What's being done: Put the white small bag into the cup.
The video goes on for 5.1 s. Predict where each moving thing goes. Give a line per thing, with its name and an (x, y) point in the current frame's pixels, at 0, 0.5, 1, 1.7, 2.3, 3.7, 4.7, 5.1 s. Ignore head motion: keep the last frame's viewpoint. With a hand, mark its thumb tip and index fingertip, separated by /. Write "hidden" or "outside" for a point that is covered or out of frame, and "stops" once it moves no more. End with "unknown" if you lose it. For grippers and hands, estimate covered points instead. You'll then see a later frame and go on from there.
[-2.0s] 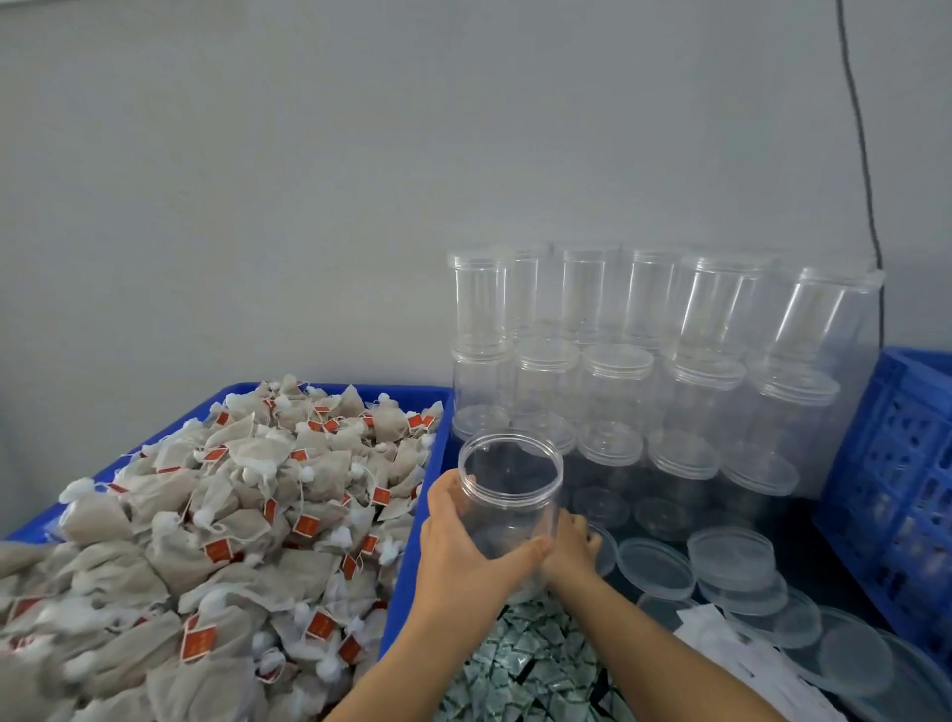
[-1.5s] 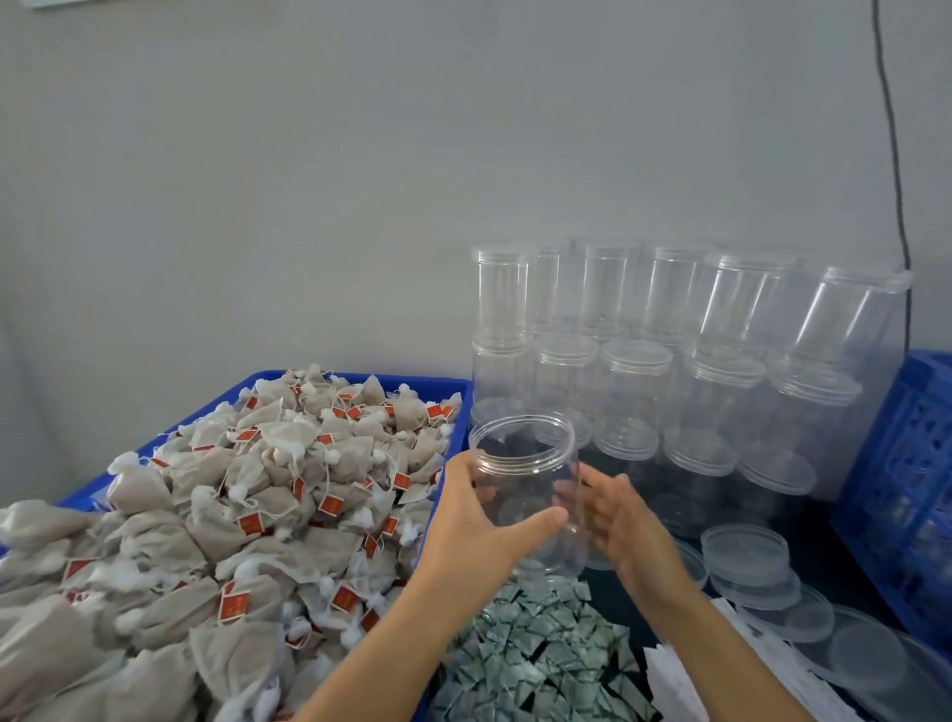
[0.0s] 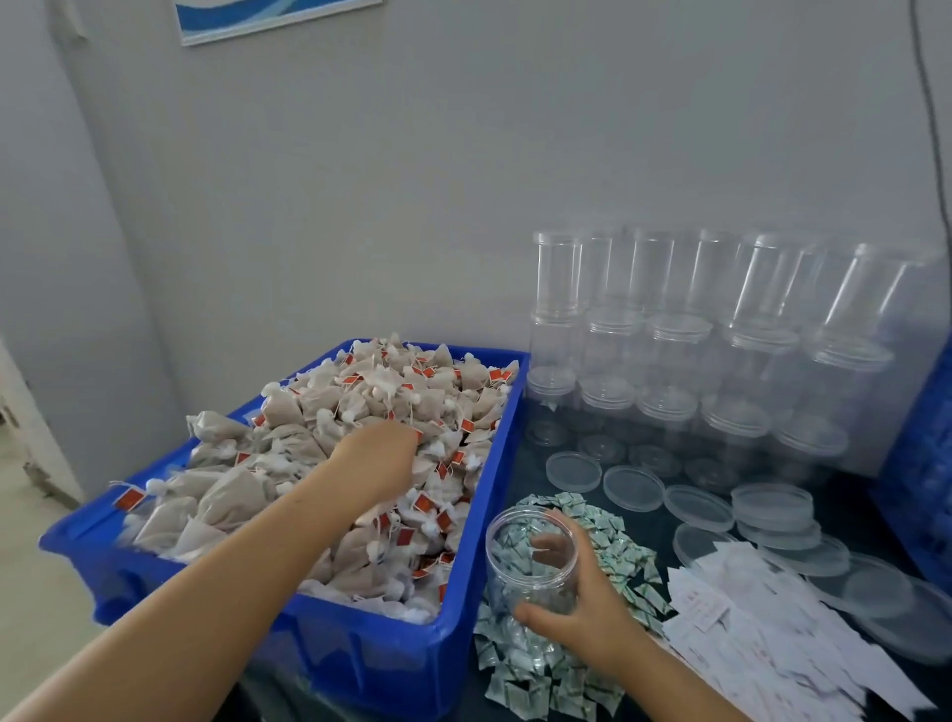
clear plastic cup: (531, 581) (532, 584) (535, 595) (536, 594) (534, 588) (536, 589) (537, 599) (538, 601)
white sachet with red tag: hidden (508, 462) (539, 536) (533, 594) (532, 623) (533, 622) hidden hidden
white sachet with red tag: hidden hidden hidden hidden hidden (435, 443) (548, 547) (538, 577)
left hand: (398, 462)/(401, 462) (529, 451)/(532, 437) (549, 515)/(558, 507) (533, 552)/(536, 552) (495, 461)/(501, 451) (428, 422)/(438, 430) (535, 511)/(543, 520) (529, 529)/(535, 539)

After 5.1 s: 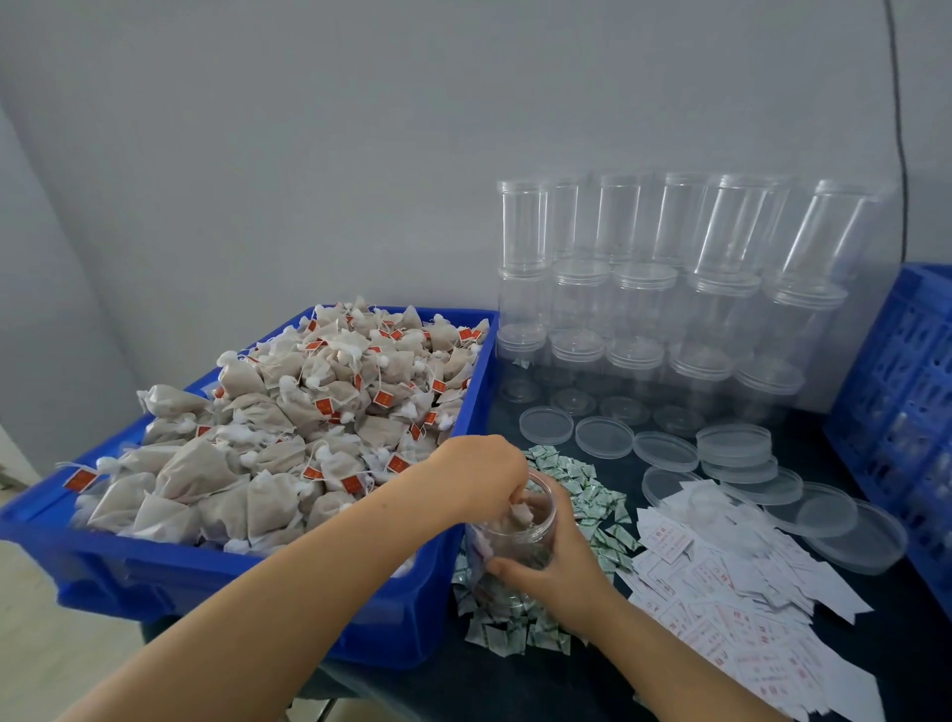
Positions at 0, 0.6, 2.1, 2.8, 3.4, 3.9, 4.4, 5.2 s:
white sachet with red tag: (512, 524) (510, 559) hidden hidden hidden hidden hidden hidden
white sachet with red tag: hidden hidden hidden (531, 442) (523, 517) (512, 558) stops
left hand: (501, 480)/(507, 489) (507, 530)/(513, 520) (394, 440)/(378, 437) (539, 424)/(529, 423) (522, 491)/(521, 488) (526, 529)/(531, 539) (487, 442)/(491, 447) (351, 533)/(346, 525)

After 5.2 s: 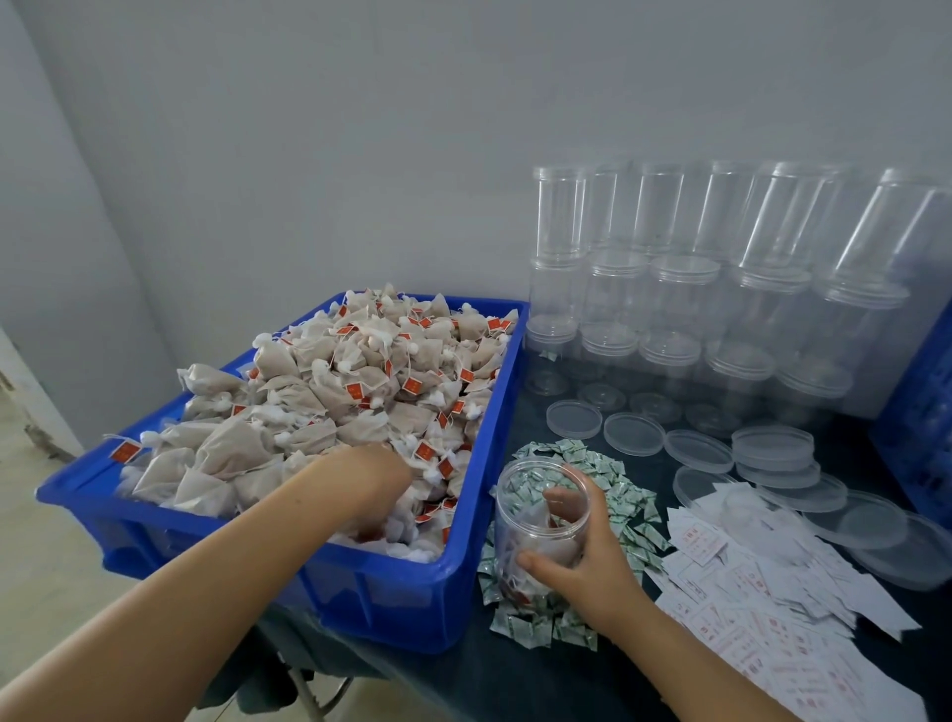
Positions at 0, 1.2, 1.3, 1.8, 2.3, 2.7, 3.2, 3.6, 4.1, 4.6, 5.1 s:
white sachet with red tag: hidden (531, 451) (536, 464) (552, 519) (541, 535) (541, 533) (541, 533) (541, 534) (541, 533) hidden hidden
white sachet with red tag: hidden hidden hidden hidden hidden hidden hidden (431, 478) (477, 414) (549, 467) (545, 524)
left hand: (380, 517)/(375, 508) (540, 430)/(542, 428) (547, 440)/(549, 439) (557, 485)/(558, 483) (509, 437)/(514, 430) (440, 504)/(438, 478) (402, 485)/(415, 481) (428, 451)/(426, 455) (469, 394)/(463, 399) (546, 436)/(540, 438) (547, 463)/(546, 470)

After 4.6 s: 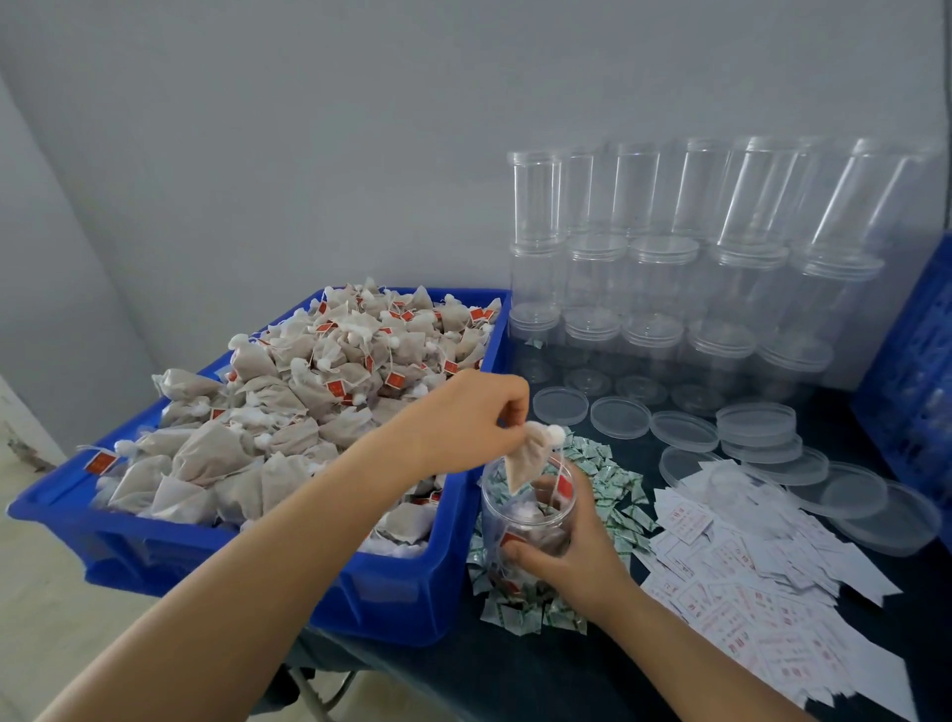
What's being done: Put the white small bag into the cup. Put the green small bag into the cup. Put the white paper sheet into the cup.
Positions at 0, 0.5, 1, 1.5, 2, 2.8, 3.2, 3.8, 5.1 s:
clear plastic cup: (528, 521) (528, 521) (602, 511) (706, 563) (687, 558) (733, 554) (795, 562) (919, 625) (891, 609)
white sachet with red tag: (530, 456) (530, 512) (599, 496) (697, 537) (681, 534) (733, 544) (783, 549) (900, 598) (872, 581)
small green packet: hidden hidden hidden hidden hidden (738, 530) (815, 571) hidden hidden
white printed paper slip: hidden hidden hidden hidden hidden hidden hidden (728, 683) (752, 544)
left hand: (526, 425)/(519, 427) (528, 452)/(528, 458) (555, 430)/(554, 437) (561, 542)/(554, 538) (562, 536)/(574, 516) (750, 519)/(748, 514) (751, 504)/(748, 493) (743, 670)/(723, 606) (733, 529)/(739, 534)
right hand: (500, 555)/(539, 454) (498, 552)/(542, 451) (569, 539)/(613, 451) (675, 611)/(720, 498) (645, 594)/(700, 492) (685, 584)/(731, 480) (748, 613)/(809, 495) (864, 650)/outside (837, 644)/(922, 537)

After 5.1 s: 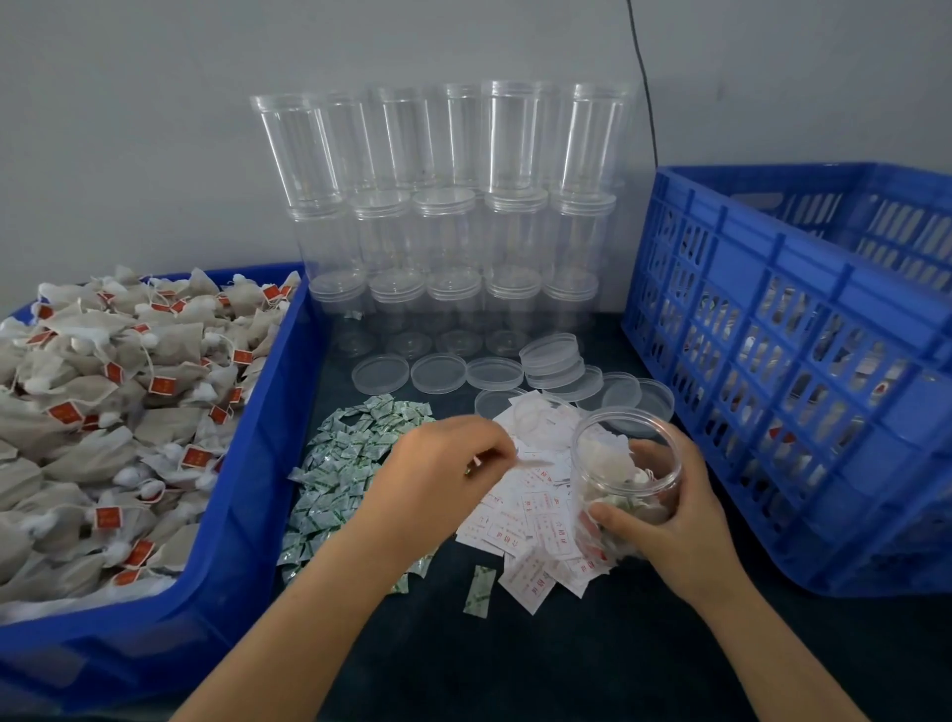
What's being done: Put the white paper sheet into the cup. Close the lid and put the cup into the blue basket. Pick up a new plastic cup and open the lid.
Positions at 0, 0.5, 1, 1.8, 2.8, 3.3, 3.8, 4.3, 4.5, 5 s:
clear plastic cup: (623, 484) (592, 484) (575, 489) (547, 464) (909, 127) (864, 290) hidden hidden hidden hidden
white printed paper slip: (524, 463) (590, 478) (580, 494) (556, 464) hidden hidden hidden hidden hidden hidden
left hand: (505, 454)/(509, 458) (559, 475)/(567, 470) (595, 458)/(602, 455) (582, 534)/(552, 435) (654, 373)/(626, 305) (640, 333)/(626, 284) (631, 343)/(623, 303) (569, 356)/(561, 321) (530, 357)/(521, 325) (474, 337)/(463, 302)
right hand: (592, 525)/(638, 420) (560, 537)/(605, 428) (538, 539)/(578, 427) (514, 517)/(568, 390) (895, 104)/(919, 45) (828, 289)/(864, 244) (848, 303)/(837, 274) (732, 130)/(702, 109) (600, 103)/(594, 69) (548, 100)/(595, 84)

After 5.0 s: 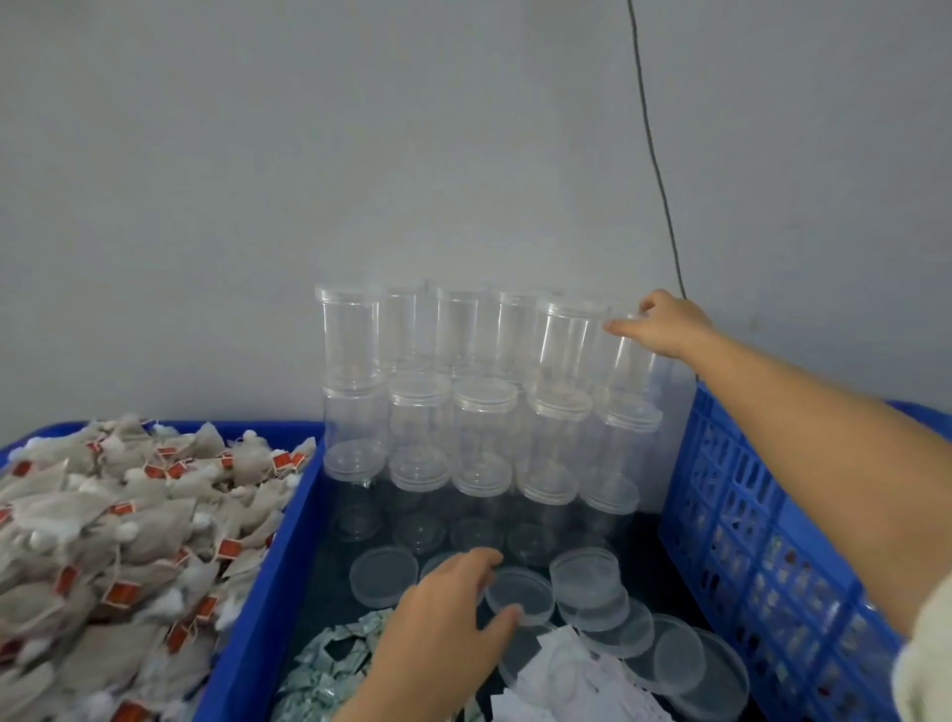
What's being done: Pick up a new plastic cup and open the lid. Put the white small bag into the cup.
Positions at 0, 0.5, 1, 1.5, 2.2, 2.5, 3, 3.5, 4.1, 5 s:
clear plastic cup: (635, 354) (670, 380) (513, 704) outside outside outside outside outside (438, 721) (396, 690)
clear plastic lid: (646, 317) (718, 333) (574, 716) outside outside outside outside outside (542, 568) (563, 634)
left hand: (523, 593)/(508, 535) (563, 569)/(529, 486) outside/(502, 684) outside/(503, 646) outside/(489, 703) outside/(479, 715) outside/(488, 711) outside/(483, 703) outside/(398, 647) outside/(373, 632)
right hand: (602, 321)/(643, 308) (673, 313)/(722, 282) (537, 626)/(521, 675) (514, 666)/(505, 697) (566, 658)/outside outside/(506, 696) outside/(539, 603) outside/(482, 688) (518, 570)/(557, 540) outside/(405, 595)

